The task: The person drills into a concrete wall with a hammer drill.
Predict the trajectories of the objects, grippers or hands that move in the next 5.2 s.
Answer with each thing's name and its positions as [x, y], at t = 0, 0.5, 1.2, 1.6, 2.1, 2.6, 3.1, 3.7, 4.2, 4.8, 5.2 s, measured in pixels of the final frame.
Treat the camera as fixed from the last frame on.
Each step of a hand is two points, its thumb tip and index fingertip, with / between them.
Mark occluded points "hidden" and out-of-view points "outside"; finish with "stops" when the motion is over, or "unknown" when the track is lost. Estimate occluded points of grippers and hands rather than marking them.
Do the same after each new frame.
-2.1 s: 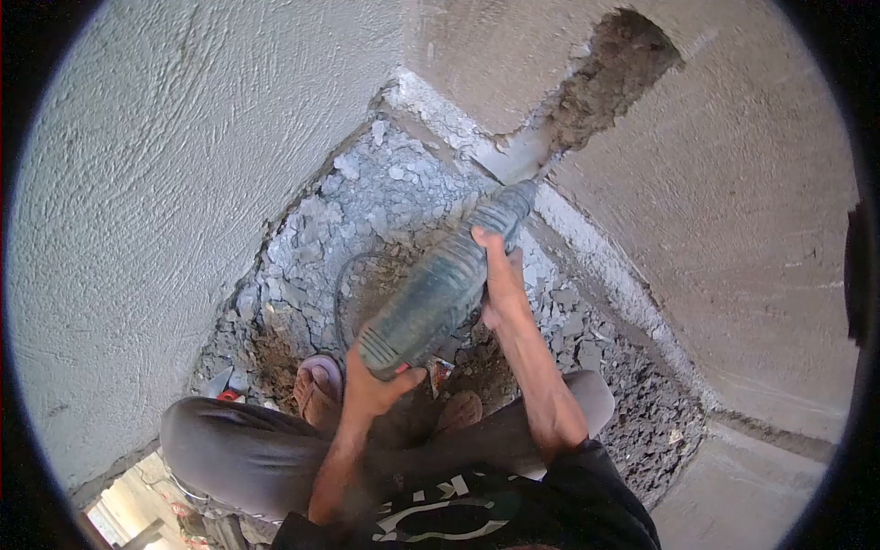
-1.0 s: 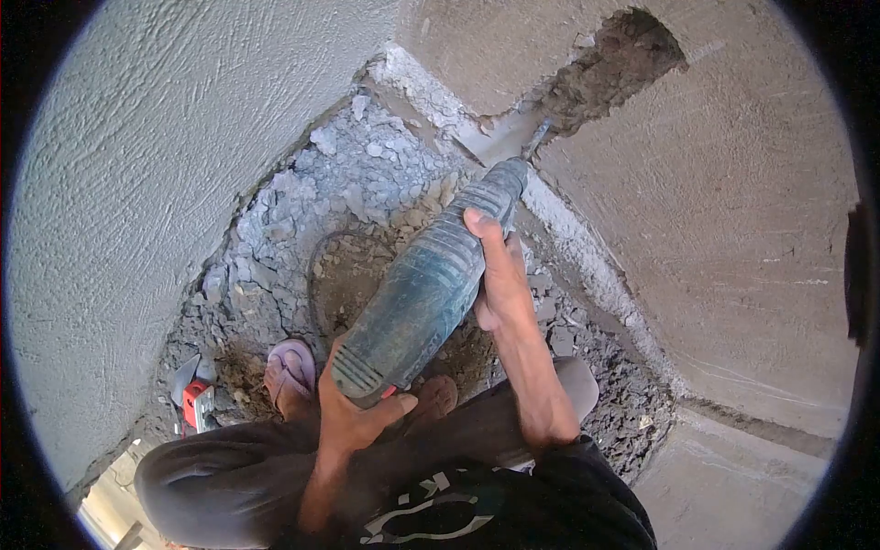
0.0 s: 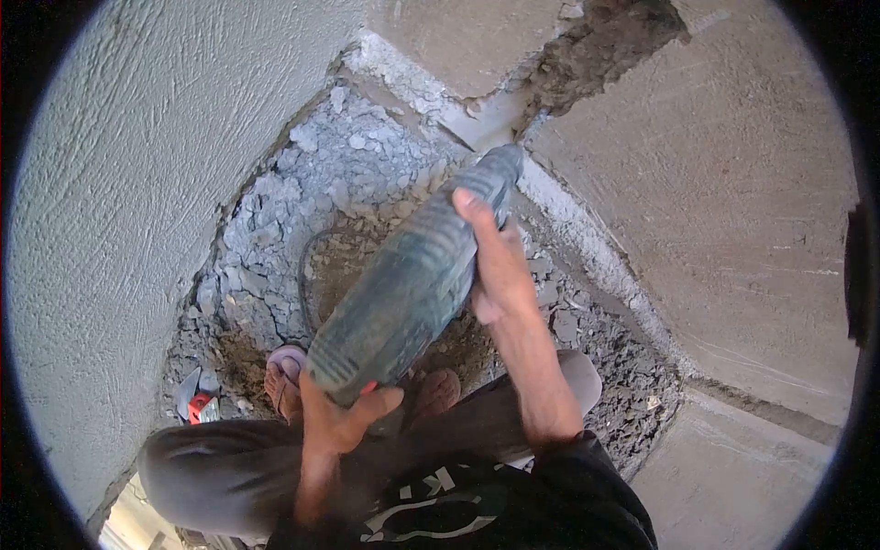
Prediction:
teal corded hammer drill: [413, 275] [405, 259] [475, 307] [535, 266] [461, 301] [442, 271] [441, 253] [440, 259] [437, 313] [435, 314] [445, 322]
left hand: [390, 393]/[371, 336] [397, 369]/[374, 325] [477, 442]/[421, 380] [544, 374]/[487, 306] [471, 422]/[407, 352] [445, 389]/[388, 325] [440, 374]/[399, 331] [431, 373]/[419, 355] [433, 428]/[411, 390] [422, 424]/[398, 369] [428, 420]/[418, 396]
right hand: [463, 195]/[476, 206] [451, 184]/[442, 191] [529, 205]/[485, 202] [576, 179]/[534, 174] [494, 220]/[451, 228] [486, 200]/[453, 202] [478, 190]/[478, 205] [497, 225]/[478, 222] [473, 254]/[470, 228] [479, 250]/[460, 245] [490, 256]/[468, 254]

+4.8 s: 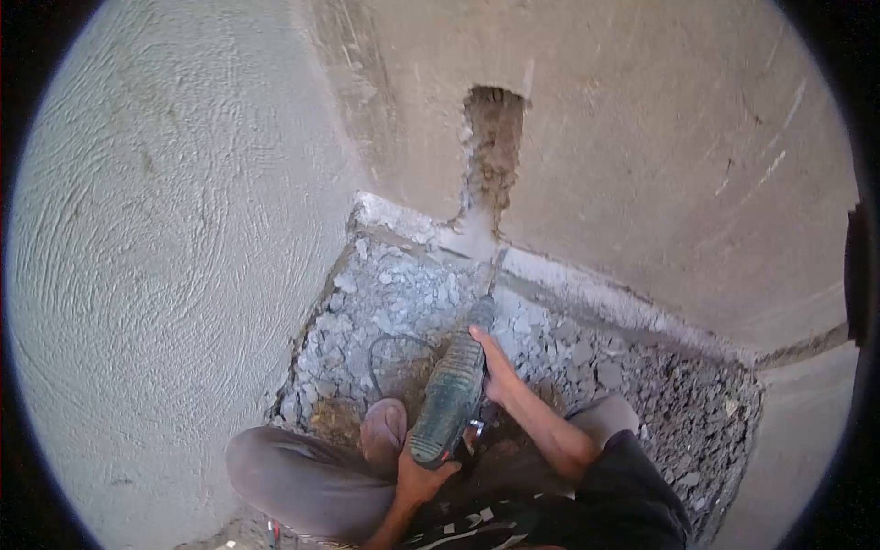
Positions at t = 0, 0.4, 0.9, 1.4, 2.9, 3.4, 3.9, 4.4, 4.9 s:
teal corded hammer drill: [455, 381] [461, 383] [468, 386] [469, 397] [457, 389] [459, 386] [456, 379] [455, 367] [447, 372]
left hand: [459, 464]/[436, 426] [464, 461]/[454, 444] [468, 460]/[448, 433] [443, 483]/[431, 430] [409, 452]/[409, 442] [412, 449]/[410, 438] [411, 437]/[411, 431] [409, 423]/[410, 417] [410, 437]/[408, 423]
right hand: [473, 327]/[470, 331] [479, 328]/[473, 334] [480, 333]/[477, 332] [485, 337]/[466, 347] [474, 333]/[461, 340] [475, 331]/[462, 340] [477, 328]/[467, 332] [476, 312]/[463, 320] [455, 318]/[450, 322]

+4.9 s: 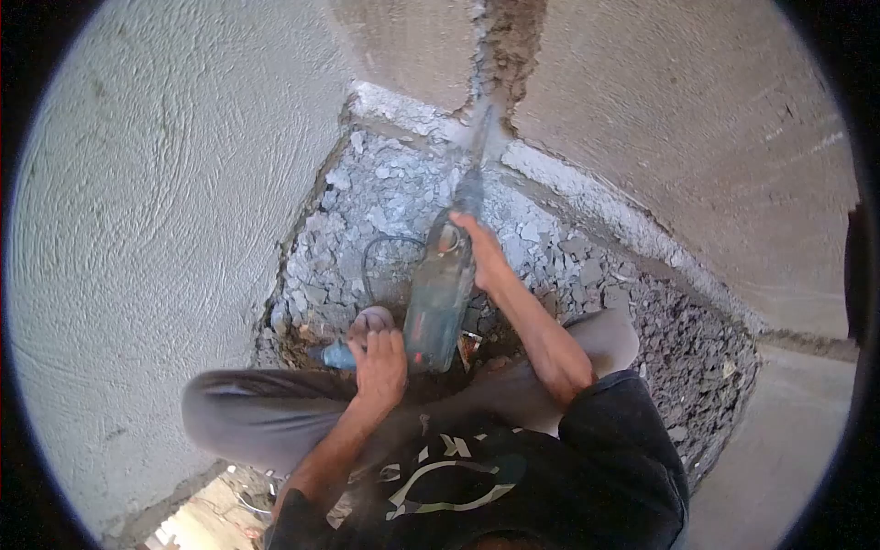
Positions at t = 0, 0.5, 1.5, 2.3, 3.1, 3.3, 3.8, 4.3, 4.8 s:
teal corded hammer drill: [443, 279] [450, 306] [438, 283] [464, 275] [452, 304] [451, 309] [449, 302] [431, 285] [434, 283]
left hand: [398, 353]/[396, 337] [397, 373]/[398, 361] [385, 360]/[386, 331] [416, 353]/[415, 328] [402, 382]/[401, 356] [404, 388]/[403, 363] [406, 390]/[402, 359] [376, 362]/[375, 334] [381, 371]/[381, 324]
right hand: [454, 218]/[449, 222] [470, 238]/[460, 246] [463, 214]/[470, 224] [480, 193]/[474, 205] [466, 242]/[488, 242] [468, 244]/[496, 248] [463, 238]/[483, 239] [450, 221]/[470, 230] [453, 215]/[471, 219]

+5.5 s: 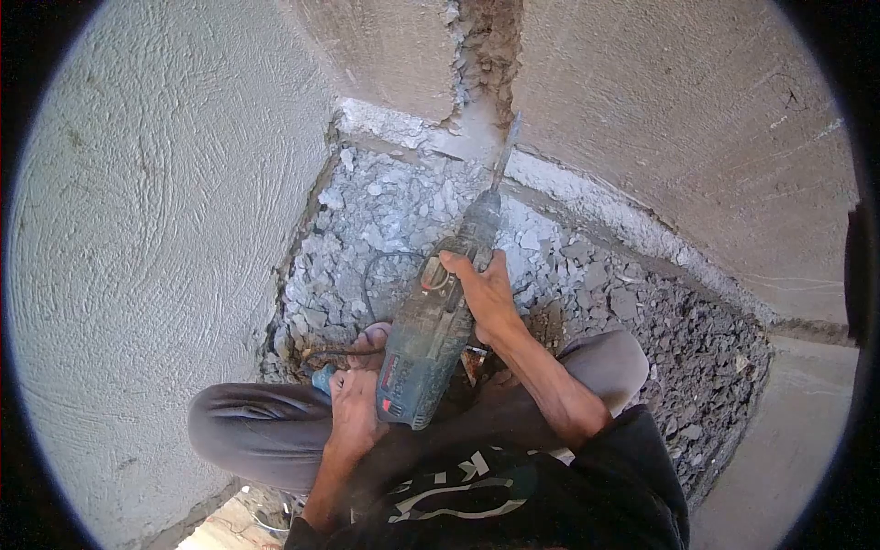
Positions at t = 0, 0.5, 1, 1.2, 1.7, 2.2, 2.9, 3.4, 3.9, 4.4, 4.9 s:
teal corded hammer drill: [432, 323] [440, 304] [419, 326] [426, 327] [450, 318] [449, 293] [444, 324] [454, 323] [448, 318] [439, 313] [435, 316]
left hand: [392, 408]/[384, 363] [389, 396]/[386, 367] [381, 415]/[374, 377] [383, 414]/[377, 372] [407, 415]/[401, 382] [408, 396]/[401, 333] [405, 416]/[401, 383] [415, 427]/[409, 388] [412, 419]/[403, 379] [406, 401]/[392, 356] [407, 400]/[396, 355]
right hand: [446, 255]/[467, 253] [454, 227]/[474, 234] [428, 257]/[455, 253] [437, 257]/[463, 253] [458, 244]/[482, 243] [457, 214]/[484, 216] [447, 261]/[479, 251] [455, 266]/[489, 245] [454, 257]/[491, 247] [460, 254]/[456, 239] [454, 259]/[456, 239]

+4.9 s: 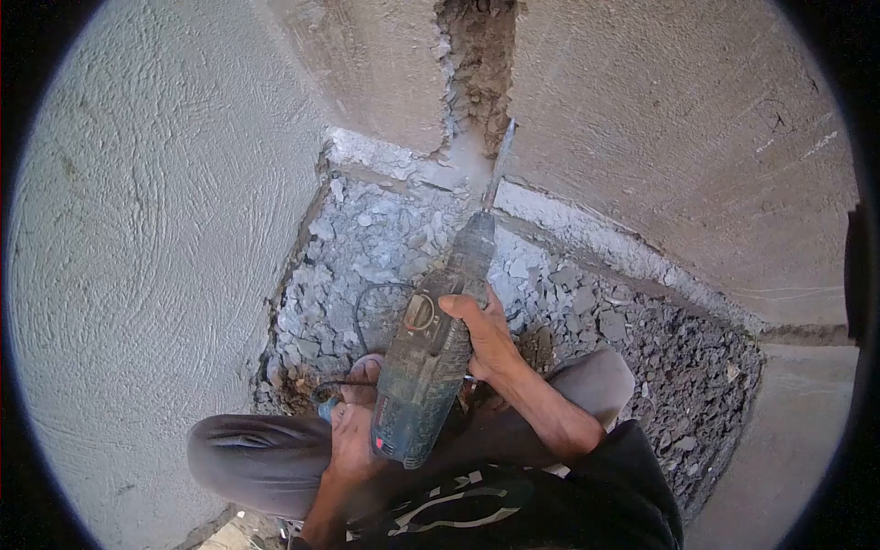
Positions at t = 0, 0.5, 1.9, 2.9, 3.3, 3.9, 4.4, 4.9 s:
teal corded hammer drill: [429, 352] [434, 341] [431, 344] [430, 353] [437, 350] [436, 343] [446, 323] [407, 338]
left hand: [403, 431]/[391, 389] [402, 430]/[392, 391] [386, 443]/[382, 403] [395, 444]/[384, 402] [393, 447]/[386, 402] [393, 433]/[380, 396] [395, 436]/[388, 400] [349, 453]/[342, 397]
right hand: [446, 300]/[448, 278] [451, 285]/[452, 263] [459, 268]/[447, 268] [449, 279]/[440, 273] [462, 268]/[446, 269] [461, 272]/[445, 271] [471, 245]/[451, 248] [469, 227]/[428, 228]

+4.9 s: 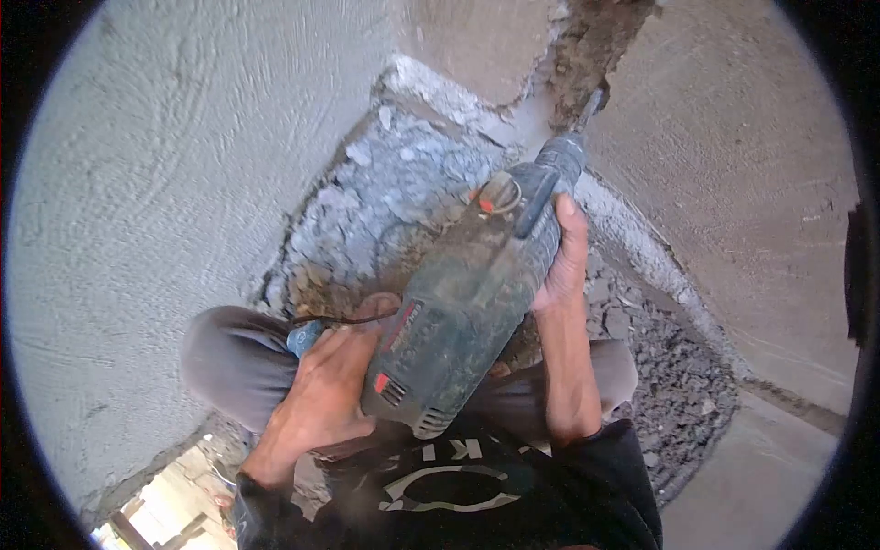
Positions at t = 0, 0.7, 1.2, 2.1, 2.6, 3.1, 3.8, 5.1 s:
teal corded hammer drill: [474, 286] [481, 208] [402, 111] [459, 266] [510, 266] [572, 285] [480, 292] [537, 257]
left hand: [370, 401]/[381, 337] [267, 422]/[147, 263] [112, 359]/[54, 295] [353, 379]/[366, 274] [404, 394]/[419, 291] [511, 395]/[541, 310] [393, 413]/[401, 327] [453, 384]/[469, 276]
right hand: [567, 190]/[516, 177] [665, 144]/[561, 113] [692, 102]/[650, 94] [543, 167]/[491, 163] [574, 169]/[521, 165] [617, 182]/[577, 173] [541, 208]/[494, 201] [582, 182]/[538, 175]

